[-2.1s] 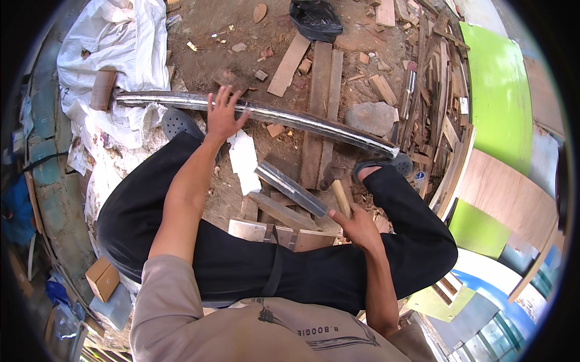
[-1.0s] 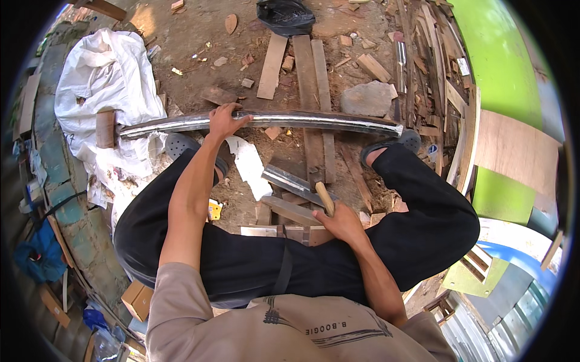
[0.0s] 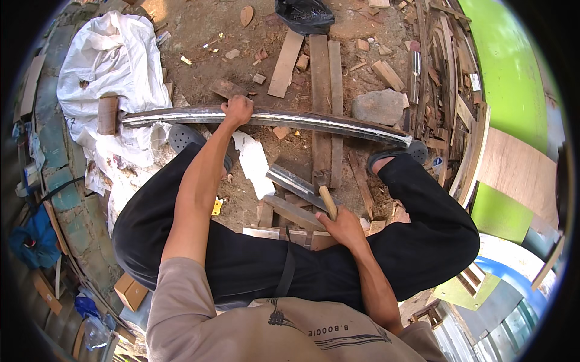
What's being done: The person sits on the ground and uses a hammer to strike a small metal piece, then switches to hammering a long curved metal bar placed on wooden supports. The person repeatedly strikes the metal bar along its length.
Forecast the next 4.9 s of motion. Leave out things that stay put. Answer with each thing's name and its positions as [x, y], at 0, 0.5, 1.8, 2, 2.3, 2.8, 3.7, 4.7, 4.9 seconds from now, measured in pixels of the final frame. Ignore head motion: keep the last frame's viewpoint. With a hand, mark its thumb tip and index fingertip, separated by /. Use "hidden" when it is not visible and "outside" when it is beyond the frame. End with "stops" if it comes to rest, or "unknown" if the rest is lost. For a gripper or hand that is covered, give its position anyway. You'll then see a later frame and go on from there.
claw hammer with wooden handle: [327, 199] [329, 200] [326, 196] [321, 180] [296, 102] [275, 85] [272, 83] [343, 143] [360, 173]
long dark bar with shiny metal strip: [269, 118] [270, 119] [263, 117] [257, 116] [251, 117] [243, 119] hidden [258, 118] [264, 118]
left hand: [250, 101]/[245, 103] [243, 96]/[239, 100] [249, 102]/[230, 100] [223, 96]/[193, 102] [213, 95]/[188, 107] [214, 99]/[194, 106] unknown
right hand: [319, 215]/[336, 215] [320, 213]/[337, 216] [320, 210]/[334, 211] [317, 196]/[327, 194] [299, 111]/[304, 114] [279, 84]/[289, 89] [276, 88]/[284, 87] [348, 160]/[354, 153] [363, 189]/[366, 183]

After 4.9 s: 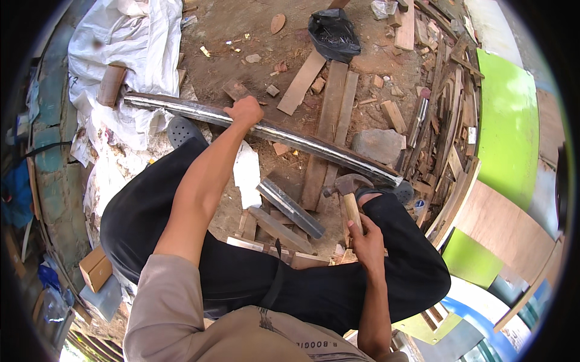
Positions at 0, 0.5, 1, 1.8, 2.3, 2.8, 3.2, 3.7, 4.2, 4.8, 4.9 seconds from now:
claw hammer with wooden handle: [351, 205] [330, 194] [296, 102] [294, 96] [288, 116] [275, 126] [259, 112] [260, 146] [295, 200] [286, 200] [288, 199]
long dark bar with shiny metal strip: [266, 129] [265, 128] [249, 128] [247, 128] [248, 128] [252, 126] [250, 124] [255, 124] [259, 126] stops
left hand: [255, 113]/[251, 109] [257, 104]/[246, 102] [223, 100]/[205, 98] [223, 103]/[209, 99] [224, 102]/[211, 98] [227, 100]/[216, 97] [228, 101]/[217, 97] [228, 100]/[218, 97] [239, 108]/[222, 99] [277, 171]/[272, 173] [283, 164]/[279, 168]
right hand: [351, 221]/[354, 215] [330, 209]/[332, 205] [303, 107]/[305, 114] [298, 104]/[300, 109] [299, 131]/[298, 118] [273, 125]/[275, 129] [257, 106]/[269, 107] [267, 164]/[274, 152] [303, 222]/[305, 201] [298, 210]/[295, 202] [300, 208]/[297, 200]

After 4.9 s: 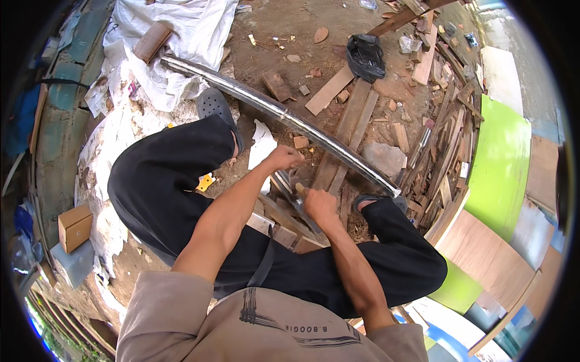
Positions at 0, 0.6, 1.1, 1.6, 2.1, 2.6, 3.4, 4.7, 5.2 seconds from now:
claw hammer with wooden handle: [299, 189] [314, 150] [297, 114] [271, 94] [292, 85] [316, 145] [305, 164] [286, 123] [287, 153]
long dark bar with shiny metal strip: [288, 116] [284, 115] [280, 114] [269, 110] [280, 114] [284, 118] stops
left hand: [300, 157]/[294, 161] [276, 102]/[247, 82] [278, 104]/[248, 87] [273, 103]/[254, 89] [269, 97]/[247, 87] [278, 107]/[247, 84] [277, 109]/[251, 81] [279, 102]/[256, 83] [278, 103]/[256, 83]
right hand: [309, 200]/[308, 192] [322, 153]/[325, 143] [291, 91]/[293, 97] [259, 92]/[266, 97] [290, 66]/[295, 76] [339, 131]/[334, 140] [311, 158]/[302, 159] [276, 128]/[288, 128] [281, 147]/[282, 153]

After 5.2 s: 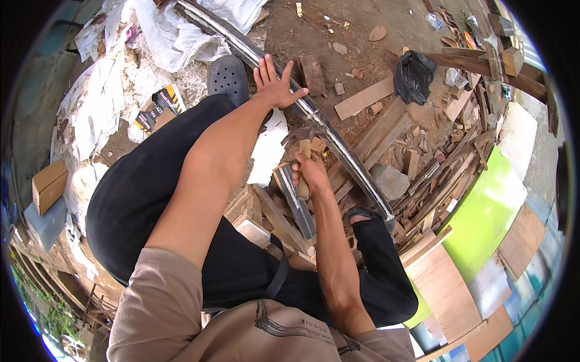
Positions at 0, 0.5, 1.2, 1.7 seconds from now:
claw hammer with wooden handle: [304, 157] [337, 118] [324, 163] [328, 193]
right hand: [299, 149]/[298, 154] [327, 127]/[338, 120] [317, 166]/[322, 167] [322, 197]/[324, 197]

